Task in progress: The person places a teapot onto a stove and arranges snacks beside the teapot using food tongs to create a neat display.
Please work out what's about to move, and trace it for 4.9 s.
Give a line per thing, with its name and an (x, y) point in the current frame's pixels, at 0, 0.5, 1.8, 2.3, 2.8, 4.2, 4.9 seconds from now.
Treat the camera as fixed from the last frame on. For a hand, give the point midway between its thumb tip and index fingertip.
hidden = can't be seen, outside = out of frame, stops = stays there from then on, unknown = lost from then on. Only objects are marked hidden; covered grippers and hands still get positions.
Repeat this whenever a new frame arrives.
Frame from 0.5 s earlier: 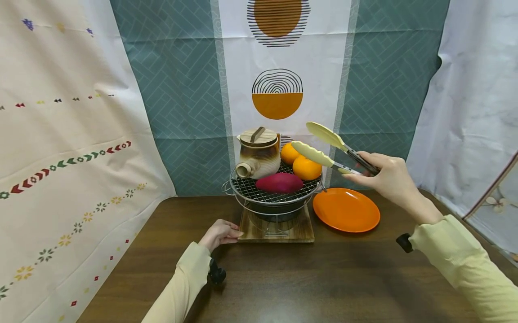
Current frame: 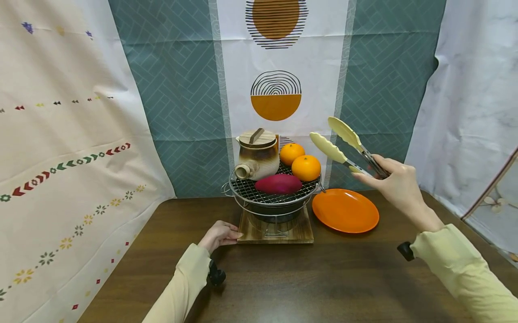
metal food tongs with pale yellow tips: (358, 159) (374, 164) (393, 179) (399, 188) (405, 198) (408, 215) (409, 217)
right hand: (360, 171) (376, 177) (396, 191) (399, 200) (404, 210) (408, 222) (408, 223)

